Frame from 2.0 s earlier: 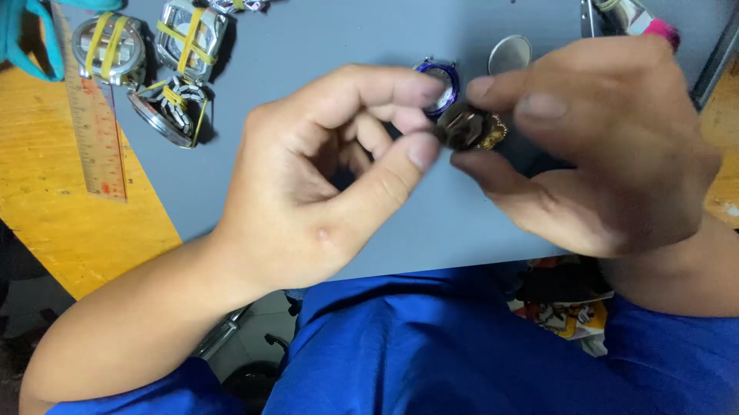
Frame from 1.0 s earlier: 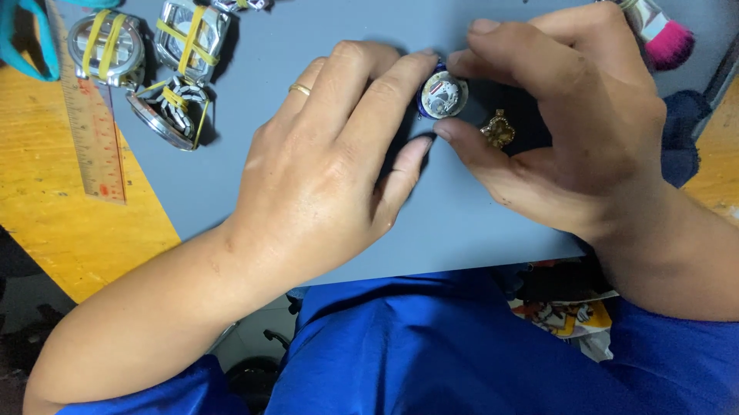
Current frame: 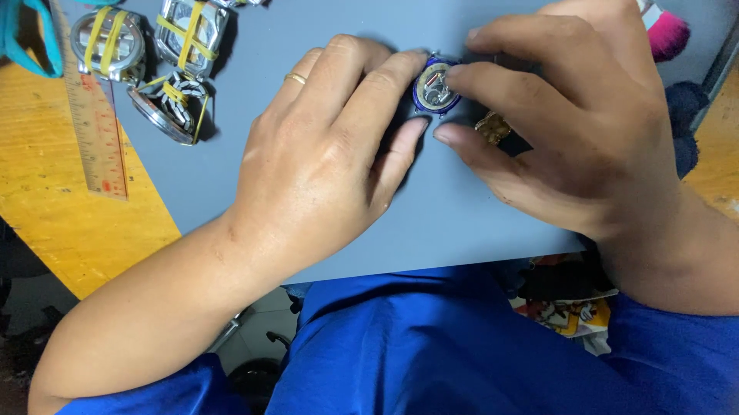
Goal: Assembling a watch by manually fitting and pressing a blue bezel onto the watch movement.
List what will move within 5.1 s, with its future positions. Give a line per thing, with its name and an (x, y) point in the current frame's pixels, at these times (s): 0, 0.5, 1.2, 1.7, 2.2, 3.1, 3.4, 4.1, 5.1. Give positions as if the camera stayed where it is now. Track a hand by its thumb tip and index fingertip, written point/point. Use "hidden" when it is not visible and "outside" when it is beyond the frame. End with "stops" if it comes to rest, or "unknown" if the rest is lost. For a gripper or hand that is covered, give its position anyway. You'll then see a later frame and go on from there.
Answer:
blue watch case: (438, 86) (435, 88) (437, 89) (433, 99) (439, 88) (447, 90) (481, 69) (482, 145) (476, 151)
round metal watch movement: (438, 86) (435, 87) (440, 85) (436, 92) (443, 80) (448, 79) hidden hidden (471, 142)
left hand: (422, 111)/(420, 58) (419, 107)/(419, 60) (410, 120)/(421, 61) (404, 115)/(415, 67) (415, 109)/(421, 68) (407, 101)/(427, 74) (413, 112)/(427, 77) (454, 151)/(455, 156) (439, 152)/(470, 122)
right hand: (440, 123)/(457, 79) (435, 115)/(440, 89) (428, 103)/(440, 87) (431, 106)/(437, 95) (437, 108)/(439, 71) (451, 100)/(453, 74) (490, 68)/(479, 53) (494, 118)/(468, 105) (481, 159)/(487, 147)

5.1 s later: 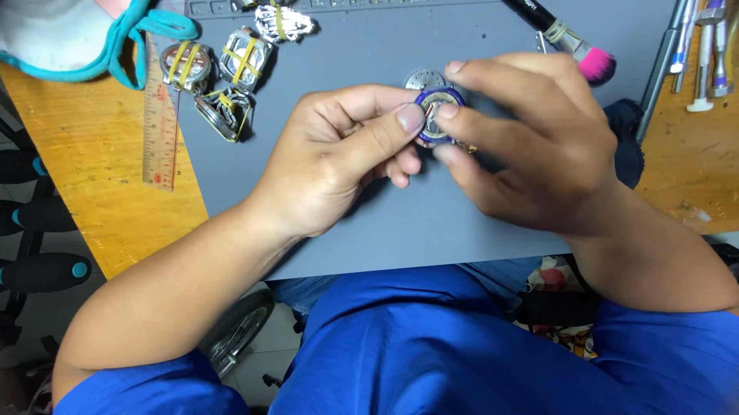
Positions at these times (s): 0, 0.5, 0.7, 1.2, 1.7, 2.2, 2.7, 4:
blue watch case: (438, 116) (447, 127) (446, 131) (451, 144) (456, 137) (464, 139) (467, 142) (448, 123)
round metal watch movement: (438, 118) (446, 128) (445, 133) (452, 147) (458, 144) (464, 148) (470, 148) (446, 131)
left hand: (414, 121)/(439, 108) (416, 125)/(445, 115) (417, 126)/(446, 115) (423, 154)/(445, 142) (437, 161)/(446, 129) (440, 159)/(456, 137) (440, 162)/(458, 138) (425, 125)/(445, 119)
right hand: (446, 131)/(448, 118) (458, 148)/(503, 104) (458, 158)/(495, 118) (465, 157)/(496, 135) (464, 144)/(473, 133) (459, 148)/(480, 138) (478, 150)/(488, 139) (466, 130)/(455, 121)

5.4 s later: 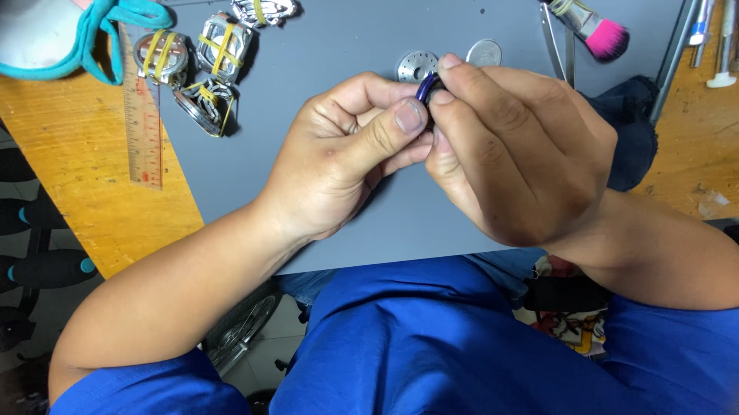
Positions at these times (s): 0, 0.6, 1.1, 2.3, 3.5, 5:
blue watch case: (428, 95) (430, 95) (430, 95) (457, 128) (446, 119) (454, 222)
round metal watch movement: hidden hidden hidden (463, 94) (452, 84) (494, 214)
left hand: (408, 117)/(418, 101) (414, 120)/(424, 104) (412, 121)/(423, 105) (438, 162)/(447, 121) (425, 139)/(450, 116) (435, 221)/(441, 225)
right hand: (451, 112)/(440, 102) (455, 104)/(442, 94) (446, 110)/(442, 97) (472, 110)/(471, 105) (482, 97)/(460, 96) (487, 228)/(489, 228)

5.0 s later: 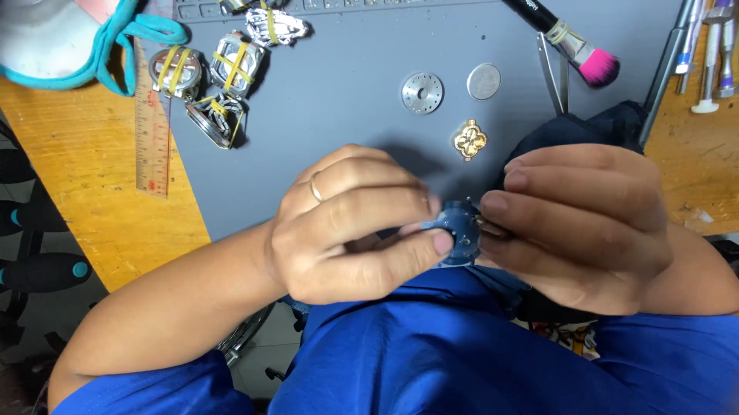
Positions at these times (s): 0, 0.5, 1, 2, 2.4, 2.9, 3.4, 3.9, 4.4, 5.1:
blue watch case: (455, 234) (449, 238) (457, 198) (444, 124) (451, 135) (451, 131) (450, 134) (450, 132) (450, 133) (445, 129)
round metal watch movement: (492, 227) (489, 168) (499, 182) (473, 67) (467, 88) (464, 83) (465, 86) (463, 85) (457, 85) (452, 81)
dark blue bezel ring: (455, 234) (451, 239) (458, 198) (444, 123) (451, 135) (451, 131) (451, 135) (451, 134) (451, 134) (446, 130)
left hand: (437, 233)/(443, 237) (425, 212)/(442, 250) (432, 187)/(451, 205) (421, 144)/(427, 145) (430, 154)/(440, 142) (417, 139)/(449, 116) (417, 136)/(444, 123) (416, 130)/(448, 123) (418, 132)/(454, 122) (418, 133)/(455, 114)
right hand: (485, 240)/(487, 240) (479, 212)/(493, 181) (473, 195)/(470, 201) (431, 161)/(473, 82) (453, 138)/(465, 109) (447, 123)/(460, 105) (450, 120)/(461, 100) (446, 120)/(458, 101) (450, 124)/(458, 104) (438, 138)/(453, 98)

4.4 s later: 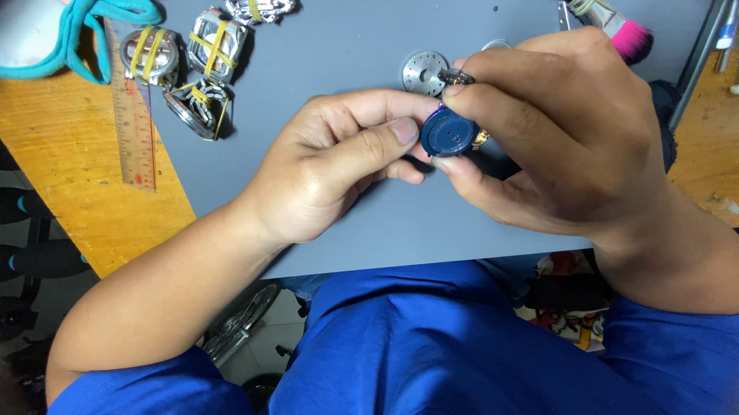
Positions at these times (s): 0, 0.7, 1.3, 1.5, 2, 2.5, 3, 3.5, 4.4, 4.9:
blue watch case: (448, 131) (442, 127) (436, 118) (420, 118) (419, 105) (438, 106) (443, 111) (418, 115) (423, 110) (428, 129)
round metal watch movement: (456, 77) (450, 73) (486, 38) (510, 14) (514, 11) (471, 52) (468, 65) (476, 81) hidden hidden
dark blue bezel ring: (449, 133) (444, 127) (478, 106) (495, 77) (504, 70) (501, 71) (497, 72) stops
thin clear disc: hidden hidden (437, 119) (421, 120) (419, 108) (438, 108) (445, 113) (470, 109) hidden hidden
left hand: (411, 131)/(453, 117) (412, 132)/(455, 109) (419, 135)/(441, 110) (423, 133)/(429, 118) (415, 117)/(427, 105) (408, 116)/(441, 90) (419, 133)/(448, 99) (416, 126)/(424, 116) (411, 128)/(429, 104) (429, 144)/(422, 144)
right hand: (448, 121)/(457, 99) (434, 138)/(451, 91) (451, 140)/(485, 56) (463, 107)/(514, 31) (499, 93)/(510, 30) (445, 120)/(466, 73) (449, 121)/(471, 75) (474, 90)/(491, 96) (426, 151)/(470, 53) (424, 146)/(440, 103)

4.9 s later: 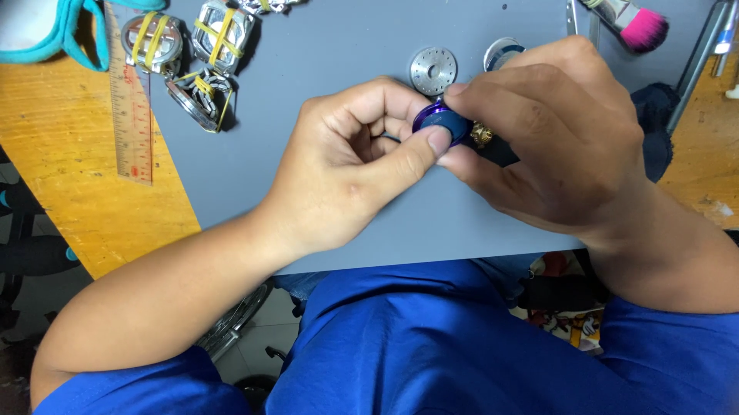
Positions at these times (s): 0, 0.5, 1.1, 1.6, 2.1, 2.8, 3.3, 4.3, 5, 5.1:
blue watch case: (442, 123) (434, 148) (429, 165) (428, 171) (454, 148) (461, 124) (463, 120) stops
left hand: (443, 139)/(435, 139) (439, 154)/(421, 162) (428, 170)/(417, 180) (430, 178)/(402, 193) (430, 164)/(455, 150) (432, 141)/(454, 116) (437, 142)/(454, 115) (438, 140)/(453, 119) (435, 140)/(450, 112) (434, 138)/(455, 112)
right hand: (437, 141)/(455, 98) (441, 154)/(441, 123) (437, 172)/(435, 141) (434, 189)/(429, 153) (442, 171)/(457, 116) (445, 144)/(471, 88) (479, 139)/(496, 58) (485, 135)/(521, 63) (474, 153)/(513, 42) (457, 152)/(496, 58)

